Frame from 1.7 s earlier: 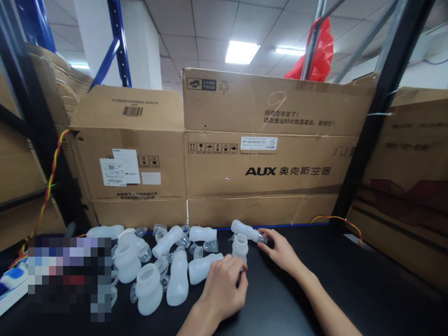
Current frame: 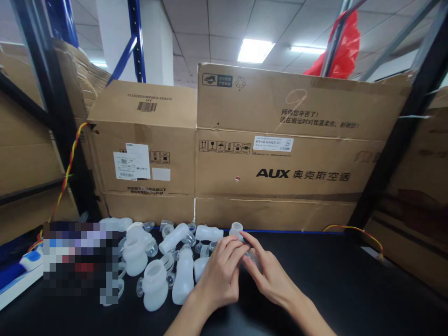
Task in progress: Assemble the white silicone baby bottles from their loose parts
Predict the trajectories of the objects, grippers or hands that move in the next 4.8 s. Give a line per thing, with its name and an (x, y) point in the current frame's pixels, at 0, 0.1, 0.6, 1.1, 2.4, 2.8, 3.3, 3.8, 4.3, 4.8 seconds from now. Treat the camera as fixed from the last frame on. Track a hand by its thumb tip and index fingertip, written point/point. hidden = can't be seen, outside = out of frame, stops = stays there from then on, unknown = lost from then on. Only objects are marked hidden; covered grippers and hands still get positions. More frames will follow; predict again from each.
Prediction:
white silicone bottle: (255, 263) (256, 263) (257, 273) (248, 265) (256, 259) (284, 238) (256, 264) (249, 264) (258, 252) (252, 252)
white silicone bottle: (201, 268) (201, 268) (201, 268) (201, 268) (201, 268) (201, 268) (201, 268) (201, 268) (201, 268) (245, 274)
clear bottle cap: (245, 252) (244, 253) (237, 259) (235, 255) hidden (219, 235) hidden hidden hidden hidden
left hand: (236, 266)/(253, 249) (236, 264)/(253, 250) (237, 259)/(239, 258) (227, 244)/(231, 254) (243, 259)/(246, 265) (215, 243)/(217, 232) (250, 277)/(260, 260) (246, 254)/(241, 275) (235, 250)/(243, 255) (244, 270)/(254, 249)
right hand: (245, 258)/(241, 233) (245, 258)/(241, 233) (245, 267)/(242, 254) (238, 266)/(242, 261) (248, 259)/(247, 251) (270, 240)/(277, 234) (255, 276)/(249, 243) (249, 257)/(243, 257) (249, 253)/(240, 253) (255, 250)/(248, 233)

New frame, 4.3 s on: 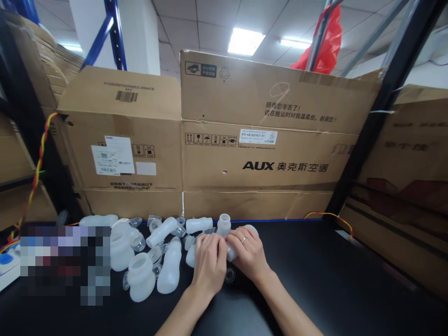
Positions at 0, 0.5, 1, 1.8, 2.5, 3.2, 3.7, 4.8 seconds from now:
white silicone bottle: (242, 241) (237, 242) (256, 231) (241, 234) stops
white silicone bottle: (192, 256) (226, 262) (200, 230) stops
clear silicone nipple: (230, 275) (230, 275) (230, 275) hidden hidden (216, 252) (209, 263) (205, 261)
translucent screw collar ring: hidden (246, 295) hidden hidden hidden (207, 268) (202, 262) (203, 277)
left hand: (221, 241)/(228, 245) (228, 259)/(238, 239) (286, 328)/(279, 335) (229, 266)/(235, 262) (219, 252)/(224, 240) (202, 275)/(210, 272) (200, 266)/(203, 264) (202, 289)/(208, 263)
right hand: (233, 243)/(225, 243) (240, 240)/(233, 224) (251, 229)/(253, 224) (236, 241)/(240, 226) (241, 247)/(234, 227) (227, 257)/(224, 257) (222, 268)/(219, 269) (210, 275)/(205, 273)

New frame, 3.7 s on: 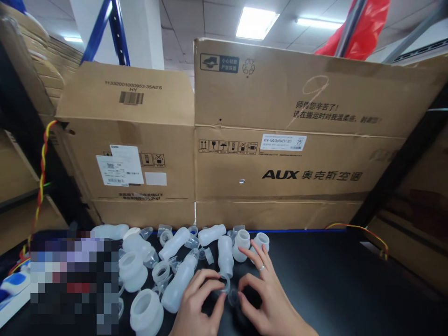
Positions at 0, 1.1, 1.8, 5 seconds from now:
white silicone bottle: (260, 247) (260, 247) (260, 247) (230, 276)
clear silicone nipple: (234, 297) (230, 295) (231, 300) (268, 275)
translucent screw collar ring: (221, 285) (223, 299) (227, 302) (252, 272)
left hand: (221, 292)/(225, 291) (224, 316)/(229, 286) (232, 319)/(232, 296) unknown
right hand: (245, 294)/(241, 294) (232, 302)/(227, 301) (239, 293)/(234, 298) (253, 280)/(249, 262)

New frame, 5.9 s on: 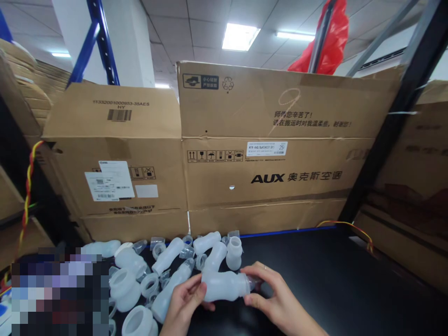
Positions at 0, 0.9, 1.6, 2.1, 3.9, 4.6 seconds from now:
white silicone bottle: (223, 286) hidden hidden (219, 278) (223, 299) (222, 296)
clear bottle cap: hidden hidden hidden hidden (254, 244) (223, 276)
clear silicone nipple: (255, 285) hidden hidden hidden (224, 282) hidden
translucent screw collar ring: (245, 285) hidden hidden (237, 273) (224, 286) hidden

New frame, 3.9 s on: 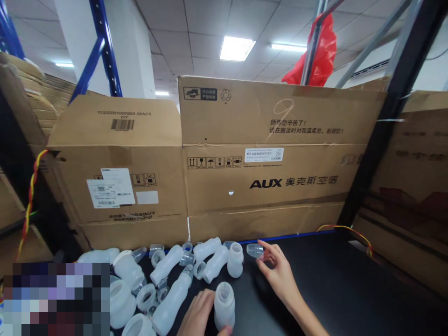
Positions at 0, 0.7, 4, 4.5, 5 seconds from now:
white silicone bottle: (224, 309) (224, 305) (278, 285) (294, 250) (299, 240)
clear bottle cap: (255, 250) (223, 284) (281, 270) (297, 238) (302, 228)
right hand: (256, 257)/(258, 242) (228, 307)/(224, 277) (271, 274)/(275, 265) (287, 248)/(297, 242) (257, 263)/(267, 240)

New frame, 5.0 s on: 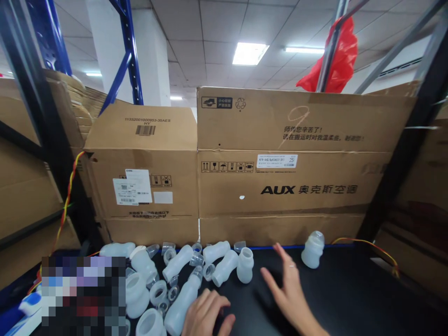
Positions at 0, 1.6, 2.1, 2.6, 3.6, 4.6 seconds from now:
translucent screw collar ring: hidden hidden hidden (210, 311) (227, 323) (276, 239)
clear silicone nipple: hidden hidden hidden (232, 312) (234, 321) (282, 239)

